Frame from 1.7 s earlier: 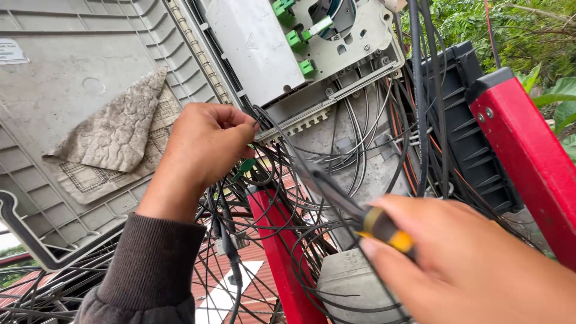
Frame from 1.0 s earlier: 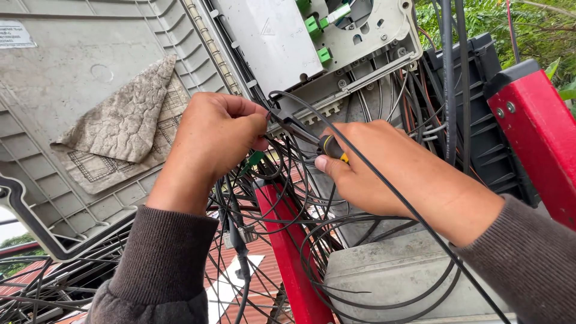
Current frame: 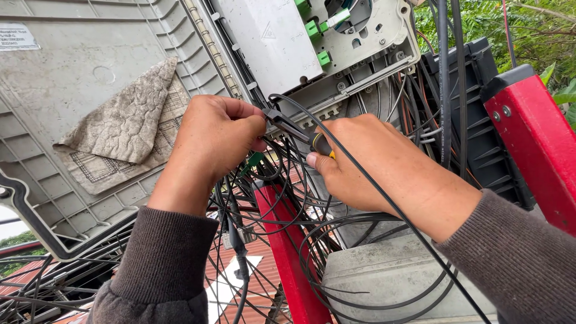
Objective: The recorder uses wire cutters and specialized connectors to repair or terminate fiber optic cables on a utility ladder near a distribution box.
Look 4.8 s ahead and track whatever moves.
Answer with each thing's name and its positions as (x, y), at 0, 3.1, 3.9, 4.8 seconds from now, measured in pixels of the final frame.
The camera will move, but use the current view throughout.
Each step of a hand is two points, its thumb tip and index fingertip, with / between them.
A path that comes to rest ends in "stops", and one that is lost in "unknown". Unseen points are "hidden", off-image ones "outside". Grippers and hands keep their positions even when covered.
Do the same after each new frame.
yellow and black wire cutters: (311, 138) hidden (251, 80) (258, 79)
black fiber drop cable: (387, 198) (392, 240) (375, 224) (341, 215)
left hand: (259, 124)/(264, 124) (268, 124)/(268, 82) (254, 119)/(244, 121) (248, 121)/(240, 115)
right hand: (308, 159)/(327, 160) outside (246, 107)/(272, 107) (250, 102)/(269, 97)

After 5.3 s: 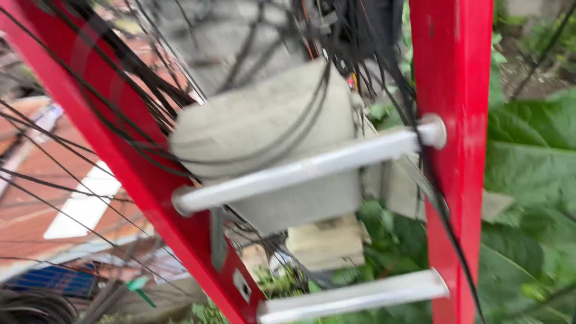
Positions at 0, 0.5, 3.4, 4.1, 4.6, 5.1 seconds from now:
yellow and black wire cutters: (415, 58) outside hidden hidden outside outside
black fiber drop cable: (239, 183) (251, 272) (330, 218) (329, 219) (321, 214) (259, 231)

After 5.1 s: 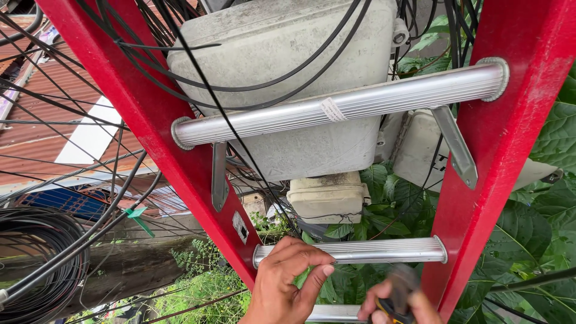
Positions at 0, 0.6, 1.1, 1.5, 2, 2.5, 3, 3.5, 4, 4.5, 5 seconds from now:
yellow and black wire cutters: (398, 299) (378, 273) (363, 269) (368, 256) (366, 256) (365, 250) (387, 236) (359, 237) (368, 254) (378, 252) (370, 244)
black fiber drop cable: (239, 140) (217, 142) (214, 141) (261, 137) (220, 186) (218, 148) (208, 152) (210, 147) (227, 143) (246, 141) (176, 161)
left hand: (330, 272)/(331, 263) (326, 281)/(320, 274) (327, 287)/(322, 280) (303, 279)/(298, 281) (316, 273)/(309, 263) (312, 264)/(313, 264) (303, 253)/(301, 253) (310, 259)/(306, 259) (305, 266)/(309, 269) (306, 293)/(312, 295) (305, 286)/(295, 277)
right hand: (370, 315)/(370, 290) (336, 274)/(338, 272) (332, 278)/(333, 285) (360, 241)/(351, 244) (349, 237)/(335, 243) (331, 250)/(328, 250) (345, 249)/(338, 236) (325, 256)/(332, 251) (337, 272)/(325, 247) (339, 280)/(336, 269) (340, 260)/(340, 258)

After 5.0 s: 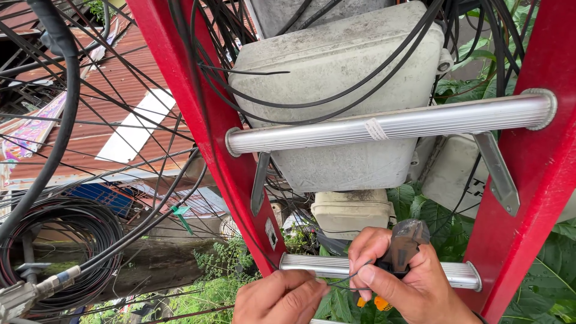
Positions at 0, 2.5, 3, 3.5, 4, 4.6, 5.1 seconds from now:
yellow and black wire cutters: (396, 259) (379, 306) (377, 293) (370, 289) (371, 287) (369, 288) (382, 288)
black fiber drop cable: (216, 162) (240, 124) (249, 124) (240, 122) (247, 125) (252, 124) (255, 123)
left hand: (327, 294)/(318, 283) (337, 235)/(342, 225) (342, 246)/(349, 237) (345, 253)/(353, 239) (344, 245)/(346, 235) (346, 249)/(350, 238) (350, 248)/(354, 239)
right hand: (364, 272)/(365, 270) outside/(378, 314) (384, 315)/(368, 295) (372, 309)/(363, 280) (371, 306)/(363, 283) (372, 308)/(360, 279) (381, 309)/(371, 279)

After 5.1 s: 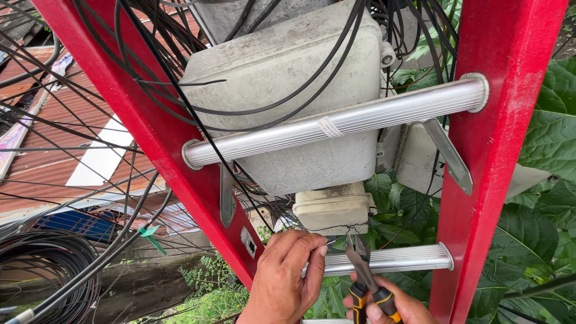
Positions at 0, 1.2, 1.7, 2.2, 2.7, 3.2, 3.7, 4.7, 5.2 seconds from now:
black fiber drop cable: (207, 140) (269, 167) (266, 199) (280, 207) (188, 247) (174, 219) hidden hidden (503, 219)
left hand: (321, 250)/(322, 240) (266, 180)/(262, 168) (272, 193)/(274, 188) (303, 219)/(301, 214) (305, 297)/(312, 284) (302, 306)/(303, 290) outside outside outside
right hand: (368, 302)/(356, 275) outside outside outside outside outside outside outside outside

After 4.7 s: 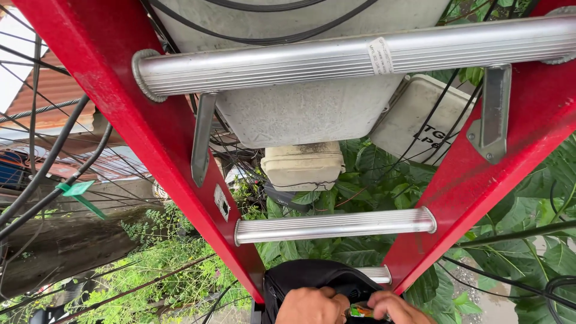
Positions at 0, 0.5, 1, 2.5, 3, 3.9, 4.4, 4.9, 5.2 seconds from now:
black fiber drop cable: hidden (484, 186) (472, 152) (490, 169) (510, 217) (498, 186) (508, 255) (505, 222) (511, 234)
green fiber connector: hidden hidden (386, 310) hidden (334, 288) (336, 283) (358, 274) (391, 285) hidden
small clear plastic packet: hidden hidden (384, 305) (362, 299) (332, 272) (340, 273) (338, 271) (347, 274) (348, 274)
left hand: (341, 319)/(339, 304) (338, 319)/(331, 315) (336, 305)/(334, 294) (365, 293)/(360, 284) (331, 255)/(332, 260) (319, 255)/(329, 261) (329, 250)/(345, 268) (344, 259)/(349, 273) (339, 253)/(349, 267)
right hand: (379, 323)/(376, 308) (349, 318)/(355, 309) (387, 298)/(378, 295) (370, 291)/(372, 295) (346, 294)/(345, 291) (340, 296)/(340, 279) (372, 279)/(372, 265) (365, 284)/(364, 268) (352, 290)/(351, 274)

